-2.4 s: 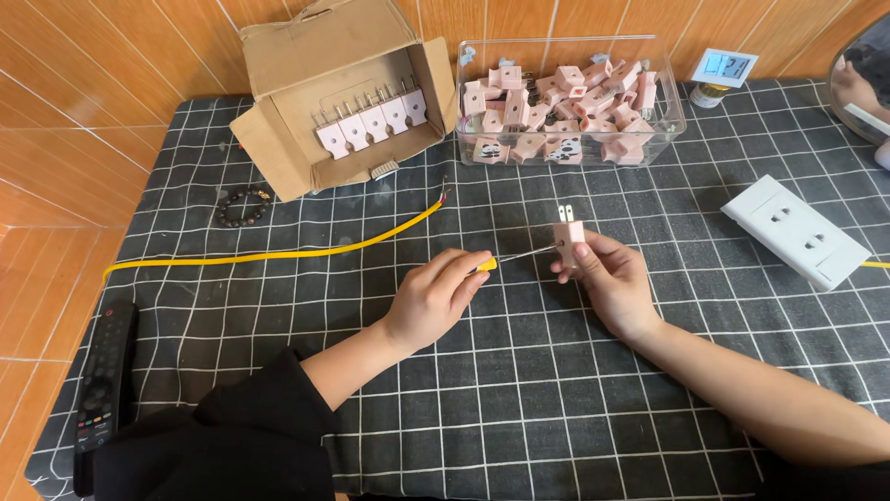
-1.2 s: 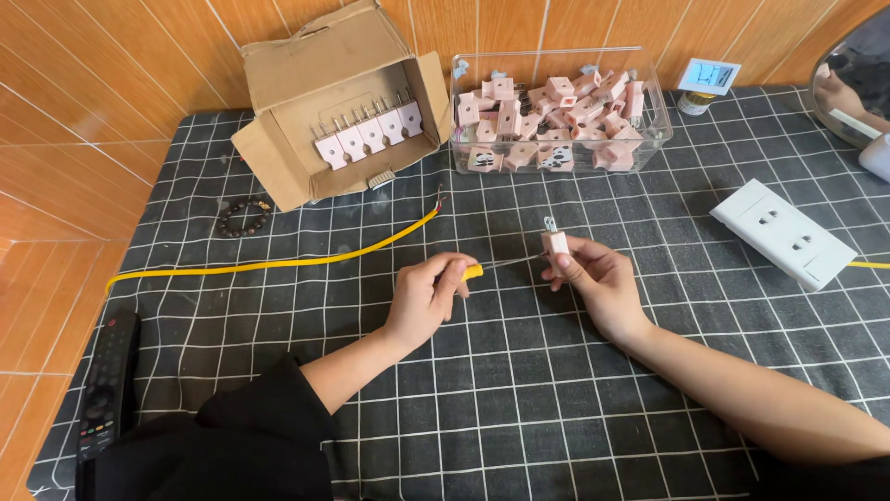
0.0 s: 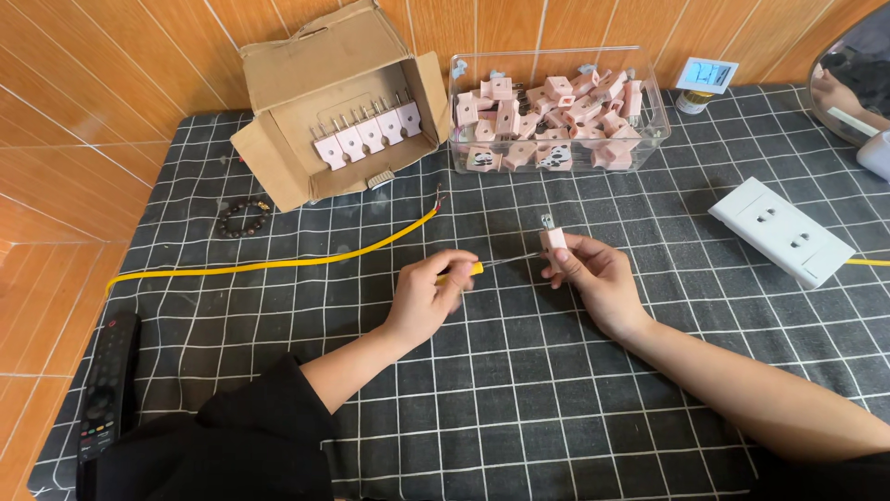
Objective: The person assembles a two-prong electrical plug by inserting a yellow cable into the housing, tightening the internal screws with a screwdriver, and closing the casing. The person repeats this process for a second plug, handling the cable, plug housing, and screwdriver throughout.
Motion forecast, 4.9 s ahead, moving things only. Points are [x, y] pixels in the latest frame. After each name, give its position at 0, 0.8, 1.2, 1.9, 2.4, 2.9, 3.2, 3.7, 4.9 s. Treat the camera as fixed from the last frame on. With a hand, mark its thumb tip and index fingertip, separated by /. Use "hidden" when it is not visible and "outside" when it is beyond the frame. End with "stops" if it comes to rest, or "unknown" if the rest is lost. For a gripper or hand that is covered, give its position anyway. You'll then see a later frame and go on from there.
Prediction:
pink plug housing body: [553, 245] [554, 244] [554, 244] [554, 244] [555, 240] [573, 233] [570, 235] [549, 248] [539, 253]
pink plug housing cover: hidden hidden hidden hidden hidden hidden hidden [561, 236] [553, 210]
right hand: [554, 248]/[546, 235] [556, 246]/[546, 234] [554, 247]/[547, 234] [554, 248]/[547, 234] [557, 244]/[549, 231] [579, 230]/[563, 229] [567, 240]/[563, 225] [551, 257]/[554, 233] [533, 318]/[534, 277]

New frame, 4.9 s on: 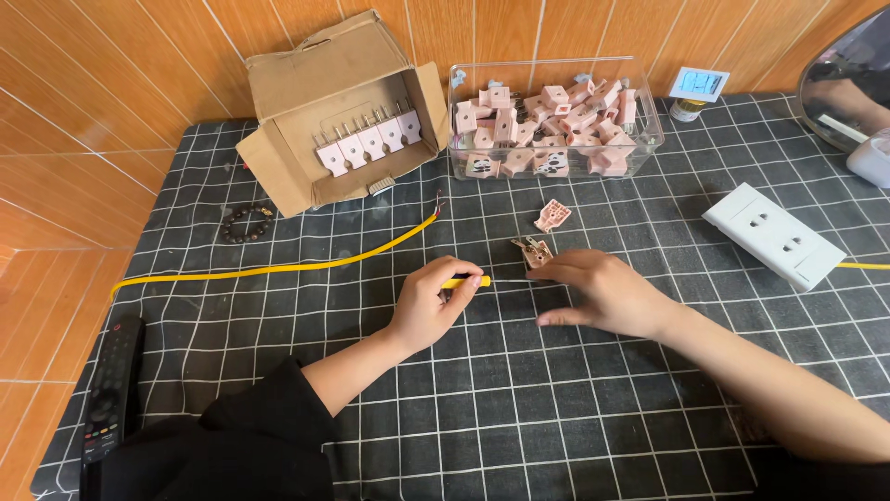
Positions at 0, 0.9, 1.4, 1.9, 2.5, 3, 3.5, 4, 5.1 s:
pink plug housing body: [537, 255] [537, 255] [538, 258] [535, 257] [530, 252] [601, 189] [611, 205] [620, 209] [620, 209]
metal plug prong: [521, 242] [521, 242] [521, 242] [521, 242] [521, 242] [521, 242] [521, 242] hidden [549, 253]
metal plug prong: [524, 252] [524, 252] [521, 260] [519, 268] [516, 291] [514, 312] stops
right hand: [533, 320]/[534, 280] [564, 285]/[566, 273] [540, 283]/[533, 248] [554, 268]/[533, 252] [553, 267]/[536, 261] [607, 210]/[607, 177] [623, 225]/[617, 200] [540, 290]/[522, 271] [559, 263]/[550, 247]

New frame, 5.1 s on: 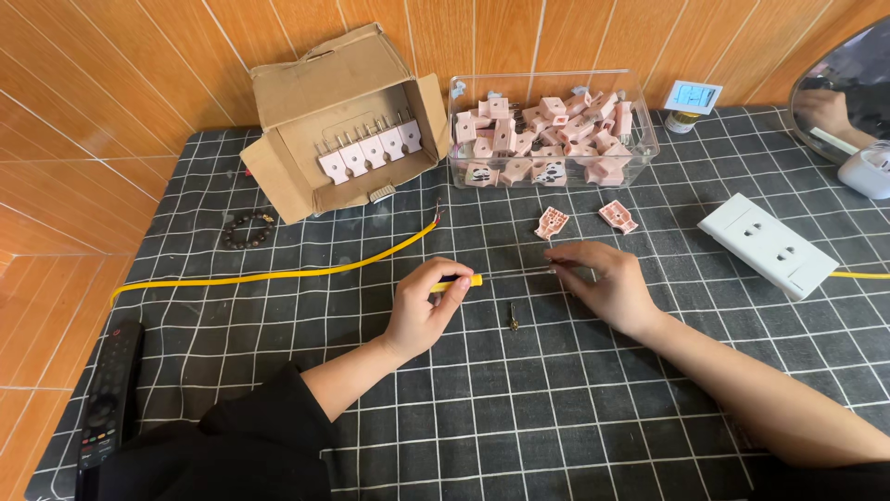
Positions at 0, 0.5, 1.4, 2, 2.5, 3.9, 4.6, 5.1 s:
metal plug prong: [548, 260] [552, 253] [552, 313] [545, 311] [546, 266] [559, 253] stops
right hand: [558, 270]/[548, 254] [558, 259]/[553, 249] [557, 308]/[541, 305] [555, 304]/[550, 302] [550, 280]/[542, 276] [564, 252]/[555, 247] [563, 256]/[554, 250] [559, 260]/[553, 254]

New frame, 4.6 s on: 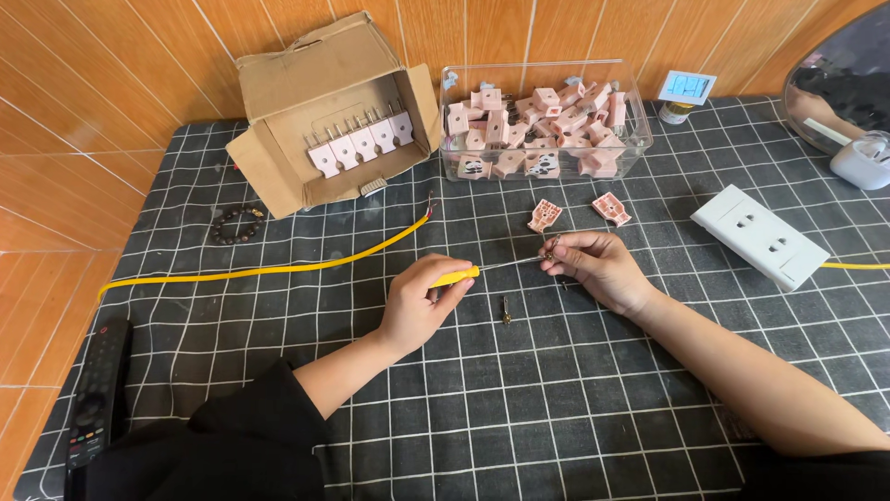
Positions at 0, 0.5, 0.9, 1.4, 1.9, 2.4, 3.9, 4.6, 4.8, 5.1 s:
metal plug prong: [545, 252] [545, 254] [543, 257] [544, 256] [543, 257] [542, 256] [547, 254] [511, 340] [511, 342] [502, 328]
left hand: [467, 280]/[471, 266] [469, 279]/[476, 271] [469, 283]/[476, 275] [474, 283]/[478, 259] [463, 271]/[471, 263] [469, 277]/[472, 258] [464, 281]/[469, 266] [496, 321]/[504, 326] [496, 322]/[505, 327] [492, 312]/[496, 314]
right hand: [556, 249]/[547, 244] [551, 253]/[545, 248] [547, 255]/[541, 251] [547, 254]/[542, 250] [544, 256]/[540, 253] [543, 256]/[539, 252] [554, 249]/[548, 247] [511, 341]/[500, 335] [514, 341]/[499, 334] [517, 300]/[506, 290]

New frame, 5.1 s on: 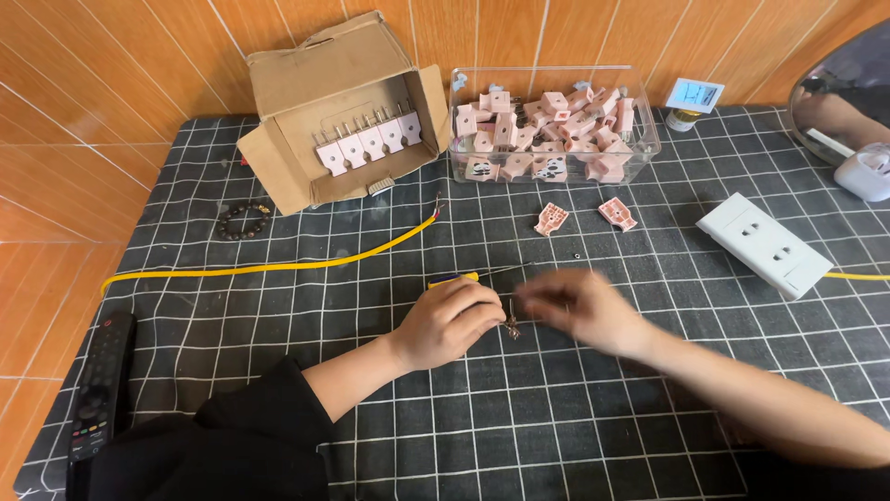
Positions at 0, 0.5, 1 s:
pink plug housing cover: [551, 218] [547, 216] [521, 266]
metal plug prong: [510, 330] [507, 319] [490, 281]
left hand: [501, 314]/[504, 316] [495, 311]/[498, 314] [474, 280]/[481, 280]
right hand: [525, 303]/[514, 292] [540, 230]/[557, 207] [516, 275]/[508, 283]

